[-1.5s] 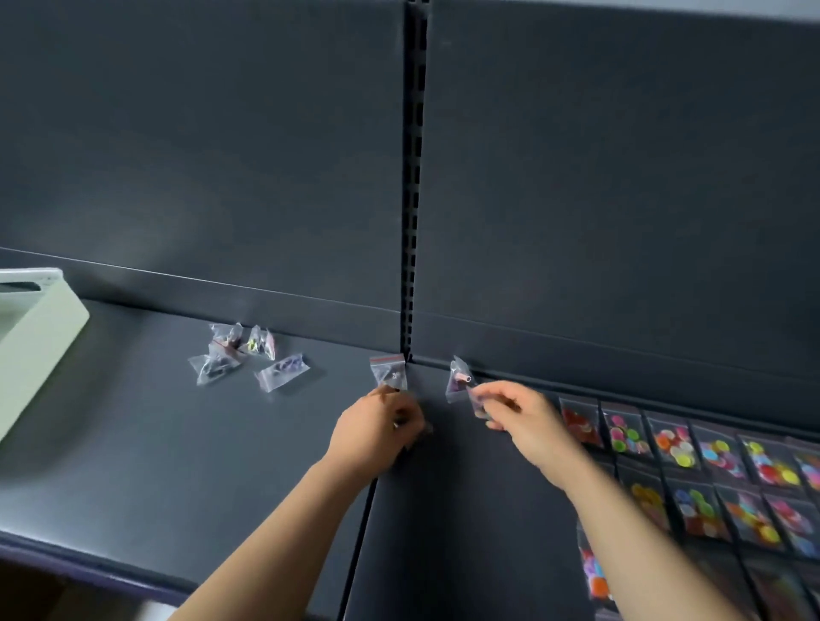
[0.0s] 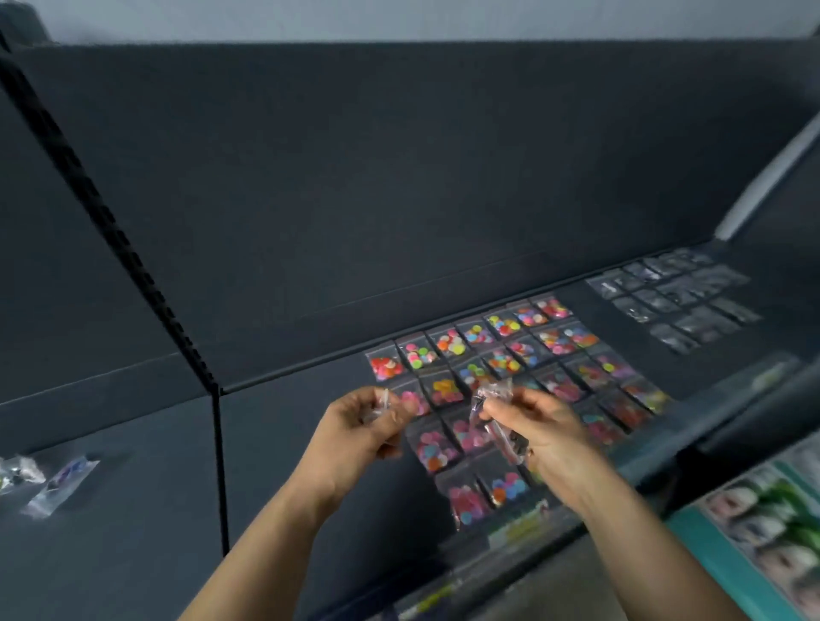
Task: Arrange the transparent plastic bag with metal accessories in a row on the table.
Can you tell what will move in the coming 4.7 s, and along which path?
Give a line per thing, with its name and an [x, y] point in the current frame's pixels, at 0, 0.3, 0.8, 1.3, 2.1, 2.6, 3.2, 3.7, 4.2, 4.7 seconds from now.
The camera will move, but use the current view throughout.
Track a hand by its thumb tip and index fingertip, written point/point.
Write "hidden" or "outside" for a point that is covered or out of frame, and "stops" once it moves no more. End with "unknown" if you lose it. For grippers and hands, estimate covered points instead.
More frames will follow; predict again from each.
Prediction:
clear zip bag of metal accessories: [492, 397] [679, 425] [798, 402] [777, 311] [772, 291] [755, 307] stops
clear zip bag of purple metal accessories: [509, 439] [764, 476] outside outside outside [807, 307] [802, 304] [818, 281] [818, 285] [779, 296]
clear zip bag of metal accessories: [377, 406] hidden hidden hidden [753, 304] [746, 312] [747, 305] [751, 302] [756, 299] [760, 296]
left hand: [417, 406]/[407, 417] [667, 420]/[657, 445] [809, 405]/[799, 403] [803, 311]/[768, 309] [771, 306]/[767, 300] [764, 311]/[748, 297] [765, 302]/[749, 293] [812, 282]/[807, 284] [801, 280]/[794, 276] [780, 293]/[773, 289]
right hand: [484, 403]/[479, 401] [720, 419]/[686, 427] outside [792, 323]/[785, 317] [789, 282]/[793, 284] [777, 303]/[763, 292] [774, 294]/[760, 288] [816, 282]/[806, 271] [816, 291]/outside [784, 299]/[782, 293]

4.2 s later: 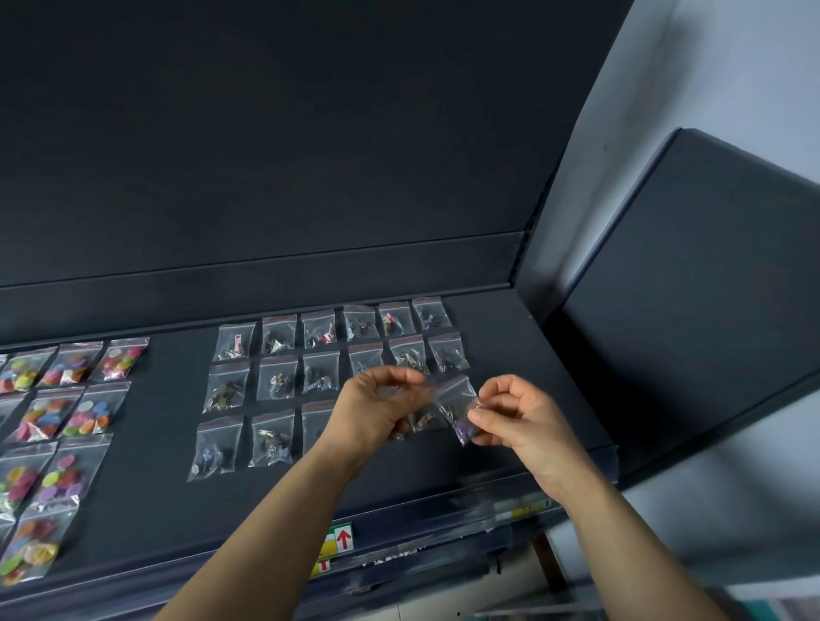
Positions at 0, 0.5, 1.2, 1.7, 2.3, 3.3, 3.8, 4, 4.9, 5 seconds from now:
clear zip bag of metal accessories: [375, 406] [386, 402] [375, 403] [299, 434] [173, 490] [159, 491] [176, 511] [182, 512] [169, 521] [173, 532]
left hand: [429, 394]/[424, 385] [415, 406]/[414, 395] [392, 399]/[396, 394] [299, 428]/[313, 429] [174, 474]/[181, 479] [152, 480]/[159, 472] [176, 504]/[172, 494] [185, 514]/[175, 500] [170, 460]/[163, 494] [131, 444]/[166, 458]
right hand: [470, 415]/[477, 402] [477, 407]/[478, 398] [462, 403]/[456, 380] [325, 447]/[325, 438] [187, 491]/[199, 489] [181, 513]/[198, 466] [210, 499]/[217, 496] [210, 511]/[208, 509] [213, 494]/[210, 478] [216, 476]/[210, 466]

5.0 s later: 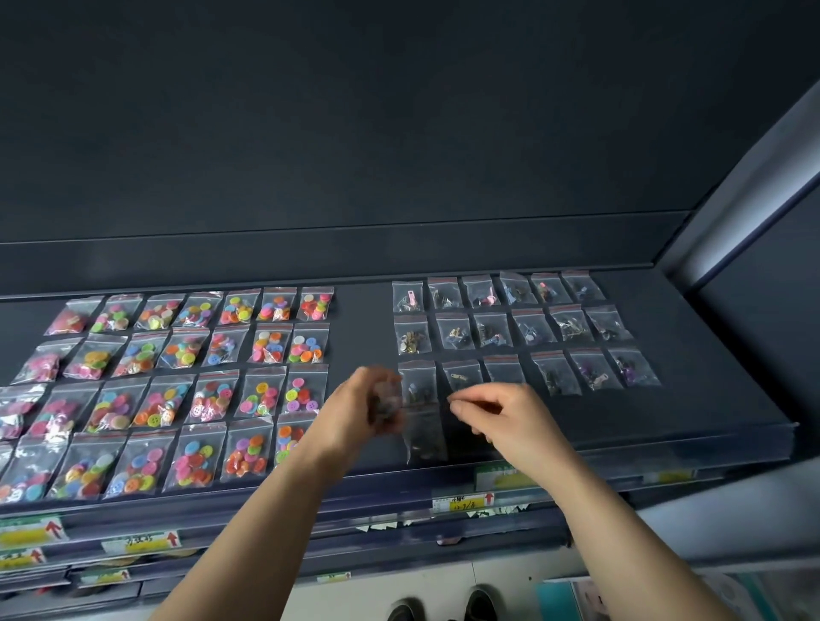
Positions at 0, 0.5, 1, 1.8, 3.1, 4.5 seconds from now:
clear zip bag of metal accessories: [386, 403] [452, 390] [471, 407] [471, 417] [471, 424] hidden
left hand: [385, 369]/[405, 385] [449, 400]/[440, 389] [458, 386]/[461, 390] [455, 393]/[454, 396] [459, 380]/[454, 360] outside
right hand: [454, 403]/[445, 395] [463, 400]/[461, 394] [477, 412]/[480, 404] [484, 405]/[486, 422] [486, 396]/[474, 375] outside

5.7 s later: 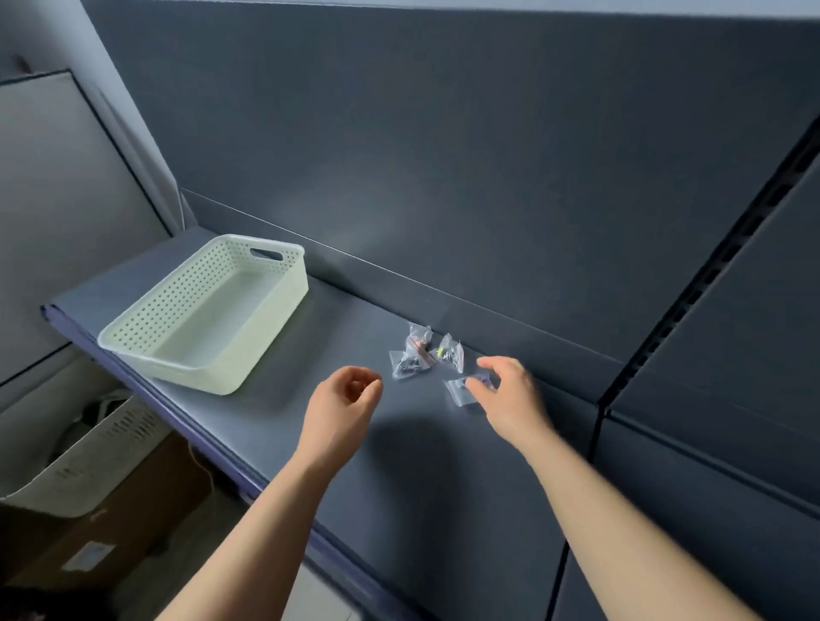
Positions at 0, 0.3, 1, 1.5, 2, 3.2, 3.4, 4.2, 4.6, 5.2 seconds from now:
clear zip bag of yellow metal accessories: [448, 352] [448, 352] [458, 354] [581, 460] outside hidden hidden hidden hidden hidden
clear zip bag of metal accessories: [465, 389] [464, 404] [461, 379] [593, 511] hidden hidden hidden hidden hidden hidden
clear zip bag of metal accessories: [419, 338] [419, 338] [420, 336] [481, 376] outside hidden hidden hidden hidden hidden
left hand: [378, 380]/[380, 381] [412, 360]/[402, 343] [425, 334]/[408, 337] [484, 383]/[485, 387] outside unknown
right hand: [472, 383]/[477, 364] [469, 406]/[466, 400] [455, 360]/[460, 364] [580, 476]/[577, 478] outside unknown

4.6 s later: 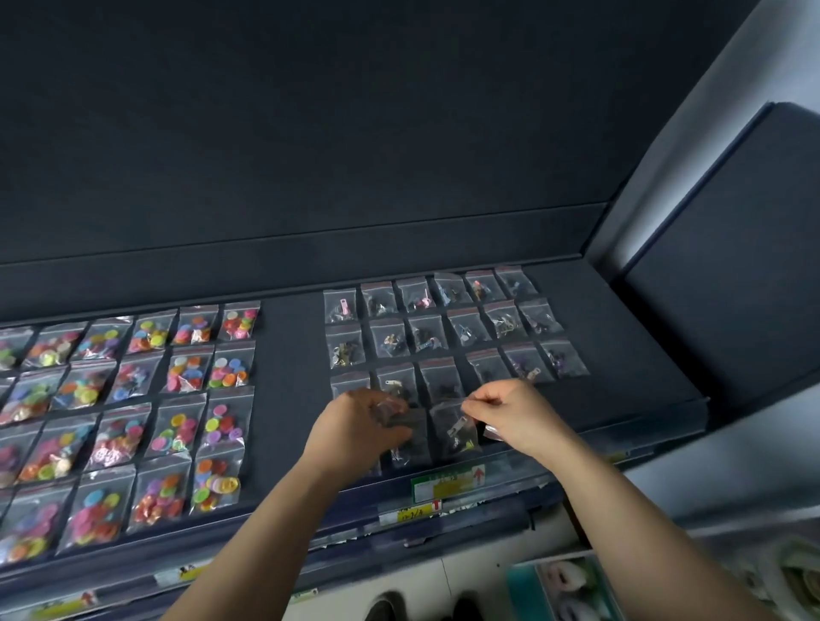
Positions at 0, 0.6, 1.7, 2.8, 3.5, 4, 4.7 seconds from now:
clear zip bag of yellow metal accessories: [454, 429] [460, 430] [459, 429] [475, 430] stops
clear zip bag of metal accessories: [495, 433] hidden hidden [513, 405] [511, 417] [508, 417] [533, 420]
clear zip bag of metal accessories: [388, 410] [382, 415] [392, 397] [457, 386] [450, 397] [449, 396] [512, 383]
left hand: [408, 428]/[404, 405] [407, 423]/[401, 405] [411, 412]/[404, 389] [492, 397]/[487, 403] [475, 403]/[479, 399] [475, 404]/[477, 401] [522, 373]/[542, 373]
right hand: [463, 403]/[461, 415] [463, 412]/[471, 402] [460, 427]/[448, 402] [525, 412]/[523, 390] [514, 406]/[523, 406] [504, 412]/[498, 384] [535, 389]/[534, 389]

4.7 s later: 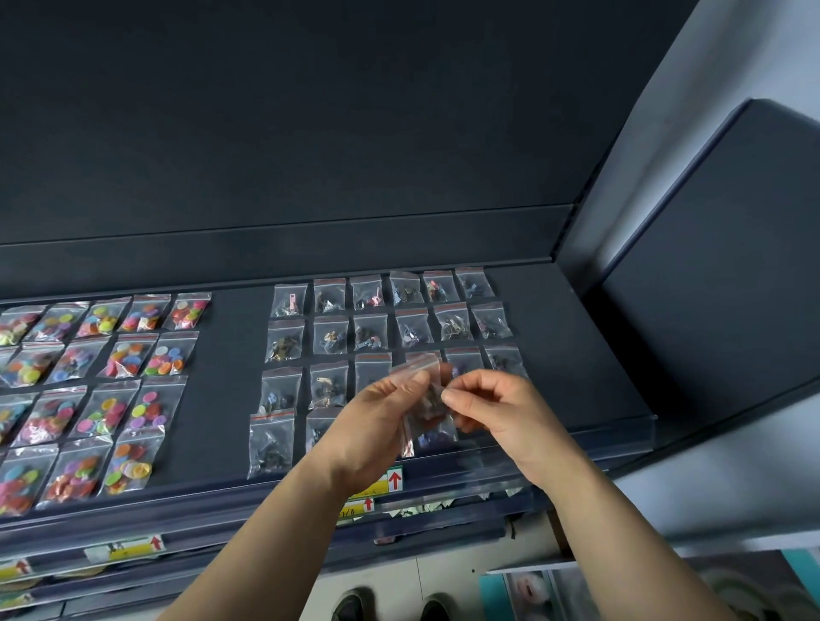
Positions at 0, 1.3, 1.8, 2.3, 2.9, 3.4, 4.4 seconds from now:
clear zip bag of metal accessories: [424, 388] [479, 415] [478, 417] [476, 415] [489, 425] stops
clear zip bag of metal accessories: hidden hidden hidden hidden [506, 392] [524, 391] [521, 410]
left hand: [427, 378]/[453, 380] [428, 417]/[424, 406] [430, 411]/[427, 401] [438, 404]/[434, 399] [496, 399]/[489, 377] [485, 393]/[484, 383] [477, 412]/[471, 388]
right hand: [441, 395]/[439, 396] [487, 413]/[486, 401] [488, 418]/[481, 386] [484, 417]/[482, 385] [523, 384]/[518, 387] [533, 392]/[539, 379] [528, 409]/[527, 383]

